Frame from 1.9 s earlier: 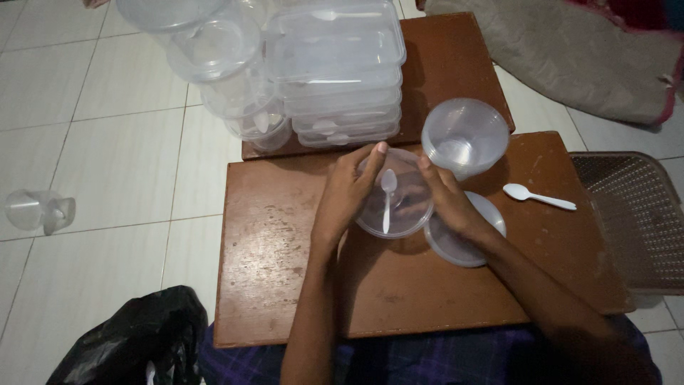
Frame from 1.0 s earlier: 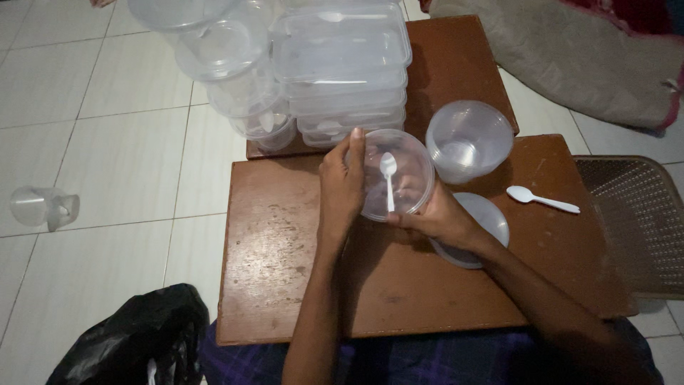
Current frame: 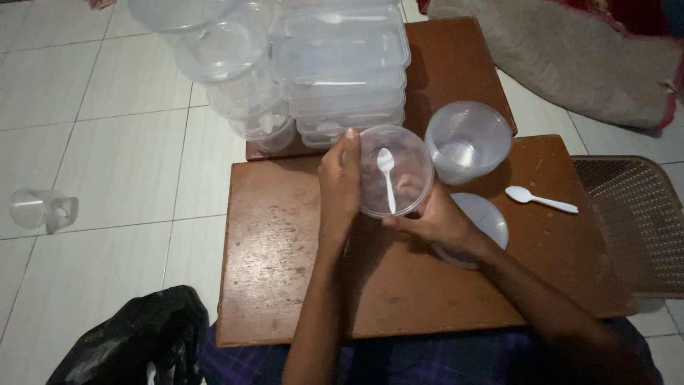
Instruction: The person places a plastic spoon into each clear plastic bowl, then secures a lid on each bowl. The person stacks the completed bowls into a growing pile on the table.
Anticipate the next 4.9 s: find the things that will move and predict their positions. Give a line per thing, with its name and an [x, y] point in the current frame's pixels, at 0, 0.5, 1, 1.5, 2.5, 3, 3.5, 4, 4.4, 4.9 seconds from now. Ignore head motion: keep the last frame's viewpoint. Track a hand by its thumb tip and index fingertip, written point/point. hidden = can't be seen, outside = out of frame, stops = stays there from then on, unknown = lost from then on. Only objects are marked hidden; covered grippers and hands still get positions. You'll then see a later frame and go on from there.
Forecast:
clear lidded bowl with spoon inside: [390, 173] [387, 175] [403, 170] [556, 60] [484, 91] [465, 81] stops
clear plastic bowl: [468, 140] [468, 140] [468, 140] [468, 140] [468, 140] [468, 140] [453, 140] [455, 135] [480, 117] [448, 164]
left hand: [349, 131]/[369, 144] [339, 132]/[374, 139] [341, 138]/[381, 121] [451, 175]/[441, 146] [424, 176]/[433, 158] [430, 181]/[428, 159] [417, 163]/[409, 127] [418, 156]/[400, 123] [414, 156]/[396, 125] [465, 219]/[417, 151]
right hand: [388, 222]/[405, 164] [412, 204]/[417, 138] [435, 209]/[430, 180] [537, 111]/[599, 84] [491, 124]/[511, 98] [491, 126]/[496, 101] [448, 177]/[451, 166] [459, 161]/[462, 154] [482, 150]/[483, 148] [478, 182]/[471, 177]

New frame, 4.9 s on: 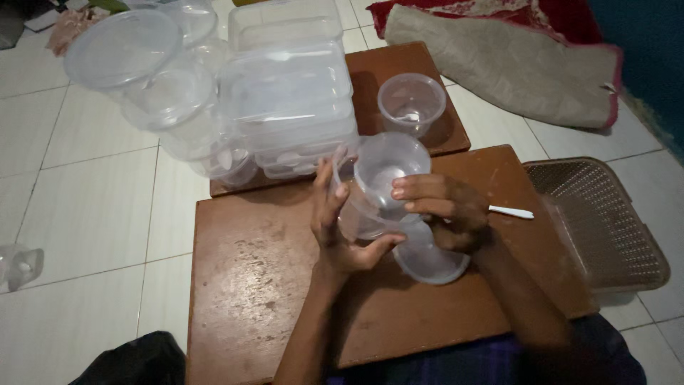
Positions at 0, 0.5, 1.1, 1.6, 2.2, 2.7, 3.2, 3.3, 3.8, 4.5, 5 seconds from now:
clear plastic bowl: [372, 198] [497, 224] [551, 225] [552, 228] [547, 230] [538, 226] [394, 231] [377, 236] [349, 240] [310, 257] [271, 276]
white plastic spoon: [499, 210] [499, 210] [498, 198] [505, 196] [575, 198] [473, 213] [387, 217] [365, 225] [348, 232] [325, 239] [309, 244]
round clear plastic lid: [431, 248] [431, 248] [431, 248] [431, 248] [431, 248] [431, 248] [431, 248] [431, 248] [431, 242] [383, 244] [351, 239]
left hand: [408, 243]/[347, 186] [462, 283]/[432, 216] [479, 268]/[461, 211] [478, 270]/[459, 212] [476, 270]/[460, 213] [472, 275]/[451, 213] [382, 271]/[331, 240] [367, 273]/[322, 236] [359, 273]/[319, 216] [354, 279]/[293, 217] [339, 287]/[295, 249]
right hand: [419, 204]/[411, 201] [479, 180]/[487, 172] [481, 200]/[481, 189] [488, 191]/[486, 184] [578, 187]/[571, 172] [475, 207]/[473, 199] [448, 205]/[448, 195] [441, 215]/[441, 200] [437, 207]/[439, 198] [392, 207]/[395, 198] [360, 207]/[357, 195]

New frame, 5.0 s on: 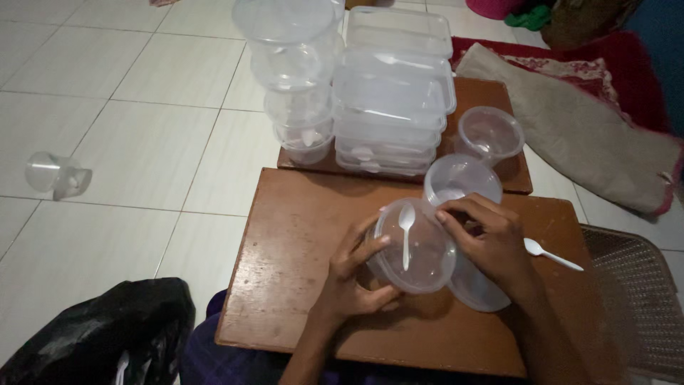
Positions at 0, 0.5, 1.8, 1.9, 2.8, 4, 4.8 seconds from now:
clear plastic bowl: [410, 246] [400, 245] [381, 252] [384, 251] [390, 258] stops
white plastic spoon: [406, 234] [400, 230] [372, 252] [374, 251] [383, 256] stops
round clear plastic lid: [416, 246] [401, 243] [380, 258] [383, 258] [388, 266] stops
left hand: [403, 285]/[386, 236] [405, 284]/[371, 234] [348, 237]/[360, 218] [349, 234]/[360, 217] [371, 243]/[374, 221] [377, 246]/[381, 221] [374, 241]/[376, 210]
right hand: [440, 217]/[440, 206] [441, 224]/[417, 212] [420, 237]/[386, 214] [419, 237]/[386, 214] [416, 243]/[385, 218] [407, 246]/[392, 227] [409, 241]/[395, 223]

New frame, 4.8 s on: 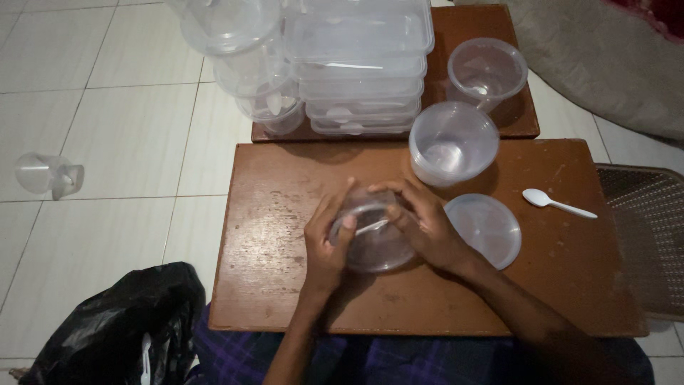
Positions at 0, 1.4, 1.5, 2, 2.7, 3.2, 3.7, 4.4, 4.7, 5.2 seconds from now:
clear plastic bowl: [374, 229] [384, 197] [386, 197] [376, 198] [368, 196] [370, 203] [364, 218] [370, 222] [366, 216] [399, 164]
white plastic spoon: [369, 227] [371, 195] [371, 195] [356, 196] [347, 192] [351, 197] [347, 214] [354, 218] [351, 212] [388, 171]
round clear plastic lid: [375, 237] [387, 194] [389, 194] [375, 193] [367, 191] [370, 200] [364, 222] [370, 226] [366, 220] [400, 161]
left hand: [350, 215]/[353, 181] [376, 229]/[336, 170] [380, 227]/[336, 170] [361, 223]/[335, 178] [335, 219]/[332, 173] [321, 213]/[332, 174] [317, 204]/[343, 181] [326, 207]/[347, 183] [313, 202]/[337, 182] [312, 171]/[365, 142]
right hand: [389, 211]/[376, 192] [403, 205]/[407, 156] [401, 212]/[404, 161] [383, 240]/[382, 182] [404, 208]/[380, 180] [412, 214]/[382, 187] [388, 223]/[371, 195] [403, 196]/[368, 178] [405, 212]/[386, 157] [416, 208]/[443, 173]

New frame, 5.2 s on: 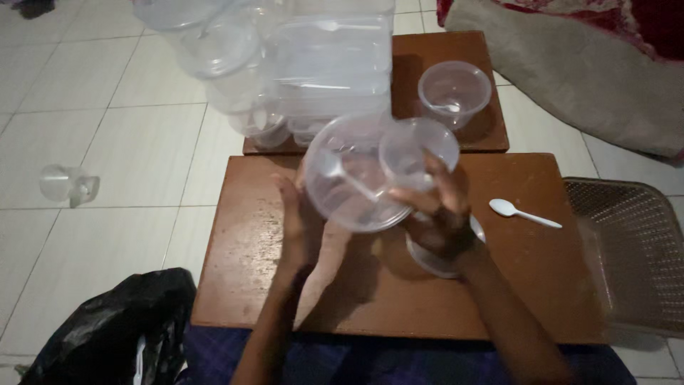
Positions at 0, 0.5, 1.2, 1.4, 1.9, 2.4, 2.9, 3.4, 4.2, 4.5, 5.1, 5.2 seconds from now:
clear lidded bowl with spoon inside: [453, 94] [453, 94] [453, 94] [453, 94] [453, 94] [456, 101] [468, 114] [456, 118] stops
clear plastic bowl: [361, 174] [494, 92] [468, 66] [461, 68] [462, 68] [465, 76] [474, 88] stops
white plastic spoon: [352, 181] [471, 90] [461, 66] [453, 71] [455, 72] [457, 81] [465, 93] stops
round clear plastic lid: [361, 171] [495, 89] [471, 60] [463, 62] [464, 62] [467, 71] [476, 81] stops
left hand: [274, 180]/[332, 154] [433, 183]/[429, 160] [436, 194]/[431, 179] [436, 195]/[429, 180] [433, 193]/[428, 179] [431, 192]/[426, 179] [426, 190]/[416, 182] [426, 191]/[415, 183] [407, 172]/[401, 153] [399, 165]/[392, 147] [404, 169]/[392, 148] [405, 171]/[391, 147]
right hand: [378, 215]/[394, 182] [481, 139]/[523, 122] [465, 102]/[492, 77] [459, 102]/[483, 80] [443, 128]/[521, 75] [448, 137]/[510, 85] [453, 144]/[503, 101] [463, 134]/[501, 104] [428, 196]/[433, 174] [424, 196]/[419, 183] [427, 196]/[430, 179] [427, 195]/[430, 179]

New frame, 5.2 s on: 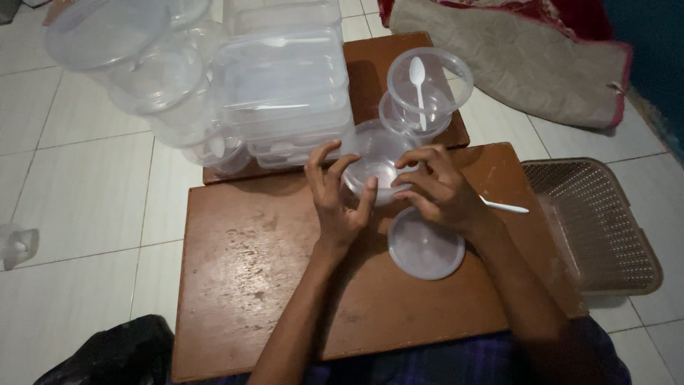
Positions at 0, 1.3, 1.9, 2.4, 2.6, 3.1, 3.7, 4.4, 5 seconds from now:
clear plastic bowl: [381, 160] [341, 250] [346, 237] [337, 244] [337, 244] [339, 246] [339, 246] [336, 244] [363, 240]
round clear plastic lid: [426, 243] [426, 243] [423, 240] [425, 237] [423, 239] [352, 256] [336, 247] [440, 245] [434, 233]
left hand: [373, 179]/[355, 158] [350, 285]/[323, 247] [361, 286]/[327, 245] [356, 279]/[335, 249] [345, 261]/[334, 248] [293, 252]/[300, 223] [278, 242]/[297, 227] [341, 258]/[337, 244] [395, 250]/[396, 235]
right hand: [398, 198]/[398, 183] [413, 214]/[420, 198] [413, 210]/[416, 201] [419, 204]/[416, 193] [421, 208]/[414, 197] [374, 217]/[375, 210] [364, 216]/[369, 214] [434, 211]/[435, 201] [436, 199]/[436, 184]

